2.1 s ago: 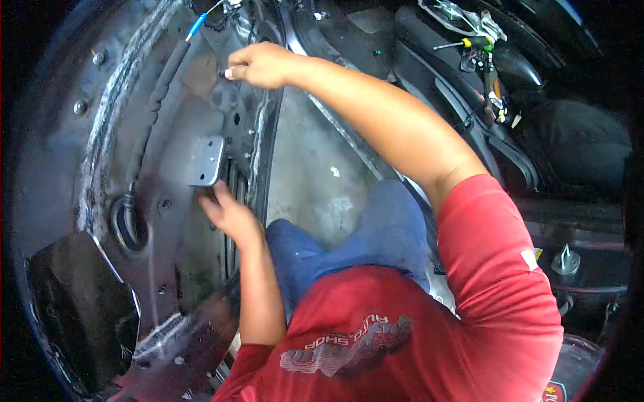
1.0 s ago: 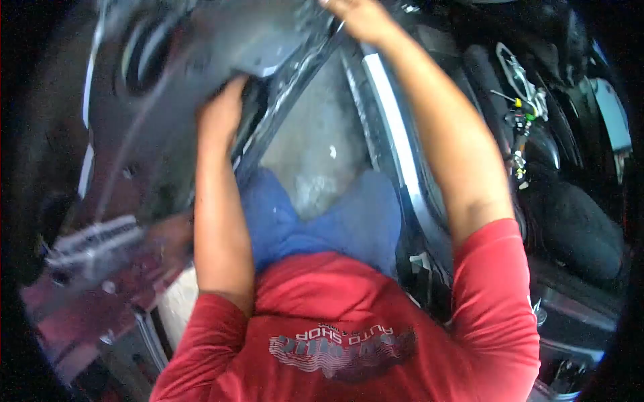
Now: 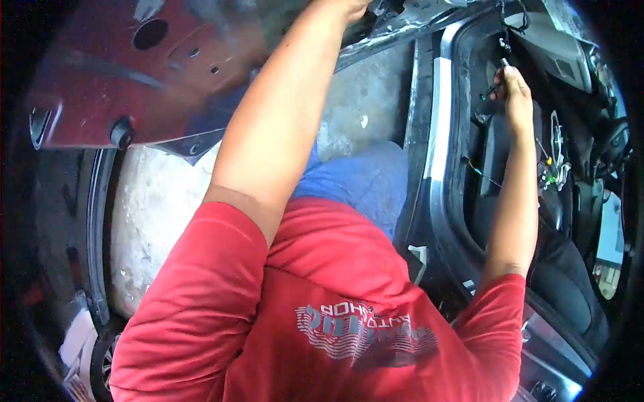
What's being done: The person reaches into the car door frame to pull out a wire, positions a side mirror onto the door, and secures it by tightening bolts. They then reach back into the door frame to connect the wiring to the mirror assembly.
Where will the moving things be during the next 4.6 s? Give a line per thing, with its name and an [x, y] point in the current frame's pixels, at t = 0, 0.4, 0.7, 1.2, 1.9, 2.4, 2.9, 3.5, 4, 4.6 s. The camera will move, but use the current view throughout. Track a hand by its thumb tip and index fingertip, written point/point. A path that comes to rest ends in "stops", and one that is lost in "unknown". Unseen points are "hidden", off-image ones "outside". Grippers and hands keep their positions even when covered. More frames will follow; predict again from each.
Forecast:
metal L-shaped socket wrench: [500, 76] [509, 85] [512, 92] [515, 96] [511, 98] [514, 100] [518, 97] [509, 101] [505, 102] [498, 103]
right hand: [506, 67]/[497, 70] [515, 76]/[505, 82] [518, 82]/[508, 88] [520, 91]/[510, 97] [516, 94]/[505, 98] [518, 95]/[507, 98] [522, 94]/[511, 98] [515, 94]/[505, 98] [508, 97]/[497, 103] [503, 97]/[494, 101]

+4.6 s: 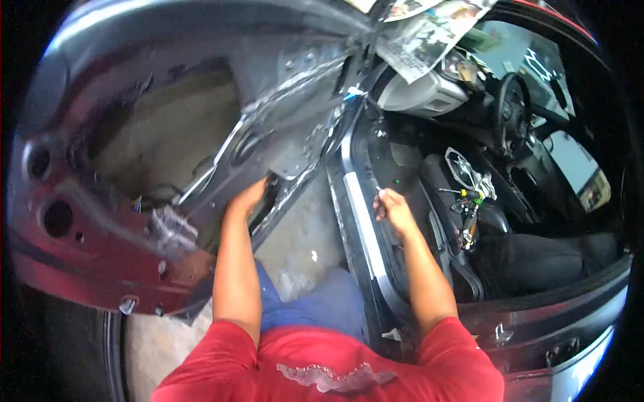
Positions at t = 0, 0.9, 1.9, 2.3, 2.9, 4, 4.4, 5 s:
metal L-shaped socket wrench: [379, 199] [371, 205] [369, 223] [371, 224] [373, 224] [373, 228] [375, 225] [379, 226]
left hand: [265, 168]/[263, 161] [275, 170]/[275, 168] [280, 180]/[287, 186] [274, 173]/[278, 170] [262, 174]/[258, 161] [262, 178]/[262, 178] [255, 178]/[248, 168] [265, 174]/[260, 167]
right hand: [381, 192]/[376, 200] [374, 195]/[368, 203] [368, 213]/[367, 224] [371, 218]/[369, 229] [372, 214]/[367, 223] [374, 219]/[368, 227] [377, 218]/[371, 225] [383, 214]/[377, 222]

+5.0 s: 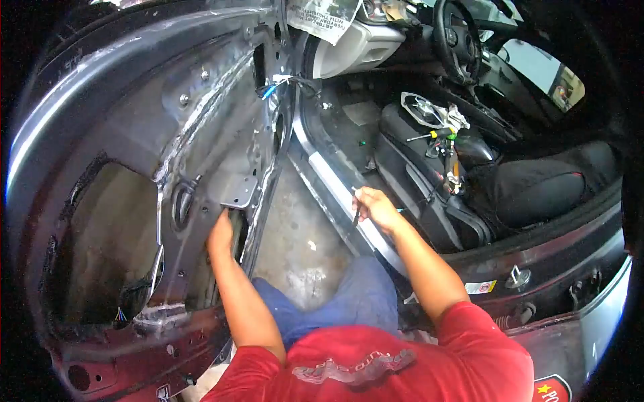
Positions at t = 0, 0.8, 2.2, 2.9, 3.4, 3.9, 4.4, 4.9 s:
metal L-shaped socket wrench: [357, 205] [361, 205] [359, 208] [363, 214] [357, 213] [295, 203] [281, 156] [265, 187]
left hand: [224, 203]/[217, 197] [211, 200]/[205, 192] [212, 200]/[206, 188] [228, 213]/[223, 208] [223, 209]/[219, 203] [215, 201]/[212, 192] [247, 205]/[239, 199] [251, 190]/[239, 189]
right hand: [357, 192]/[354, 202] [361, 192]/[357, 201] [360, 195]/[357, 205] [363, 202]/[361, 211] [357, 204]/[355, 213] [298, 204]/[298, 202] [270, 192]/[273, 186] [267, 192]/[271, 191]

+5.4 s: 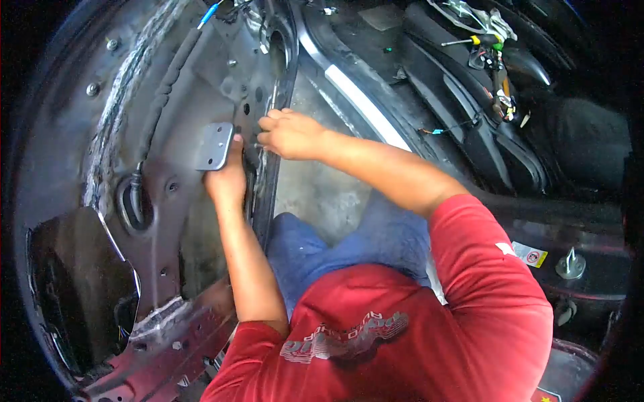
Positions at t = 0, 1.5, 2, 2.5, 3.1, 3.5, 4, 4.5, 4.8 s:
metal L-shaped socket wrench: [270, 111] hidden [87, 79] [89, 95] [85, 97] [87, 94] hidden [114, 41] hidden
left hand: [235, 138]/[225, 137] [244, 151]/[239, 154] [238, 147]/[234, 143] [240, 146]/[237, 149] [242, 147]/[238, 150] [238, 144]/[232, 145] [241, 144]/[234, 140] [245, 149]/[238, 148] [240, 146]/[235, 146]
right hand: [268, 150]/[270, 144] [97, 79]/[94, 71] [87, 76]/[114, 90] [85, 97]/[115, 105] [89, 102]/[103, 77] [87, 89]/[120, 81] [118, 47]/[118, 31] [108, 40]/[134, 26] [115, 46]/[117, 32]

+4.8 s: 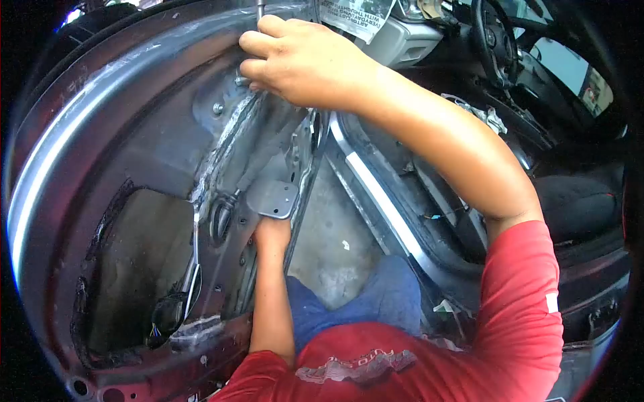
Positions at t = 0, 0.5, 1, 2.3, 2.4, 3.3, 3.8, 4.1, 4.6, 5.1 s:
metal L-shaped socket wrench: [261, 12] [246, 80] [262, 105] [281, 5] [284, 6] [240, 11] [241, 77] [251, 5] [240, 74] [271, 11]
right hand: [259, 87]/[259, 75] [249, 81]/[261, 101] [249, 82]/[265, 95] [270, 94]/[279, 84] [272, 91]/[280, 81] [263, 87]/[268, 79] [245, 79]/[263, 91] [247, 87]/[253, 75] [245, 86]/[260, 76] [250, 87]/[256, 78]

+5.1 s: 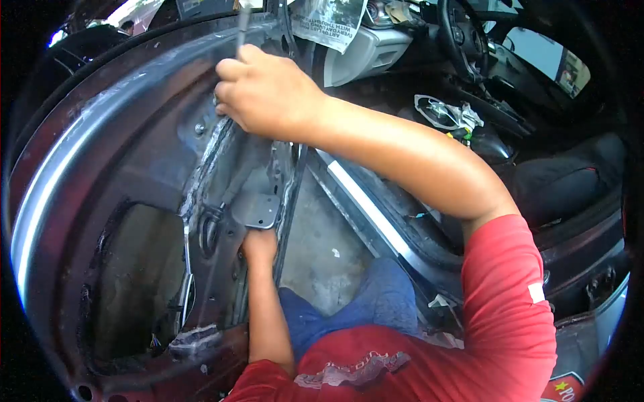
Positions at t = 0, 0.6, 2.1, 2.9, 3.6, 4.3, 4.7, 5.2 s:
metal L-shaped socket wrench: [243, 34] [247, 36] [261, 45] [223, 111] [265, 37] [218, 103] [266, 56] [424, 115]
right hand: [228, 107]/[233, 98] [225, 110]/[234, 96] [218, 113]/[226, 96] [224, 117]/[238, 123] [229, 111]/[231, 95] [220, 103]/[233, 110] [265, 62]/[269, 82] [423, 117]/[427, 124]

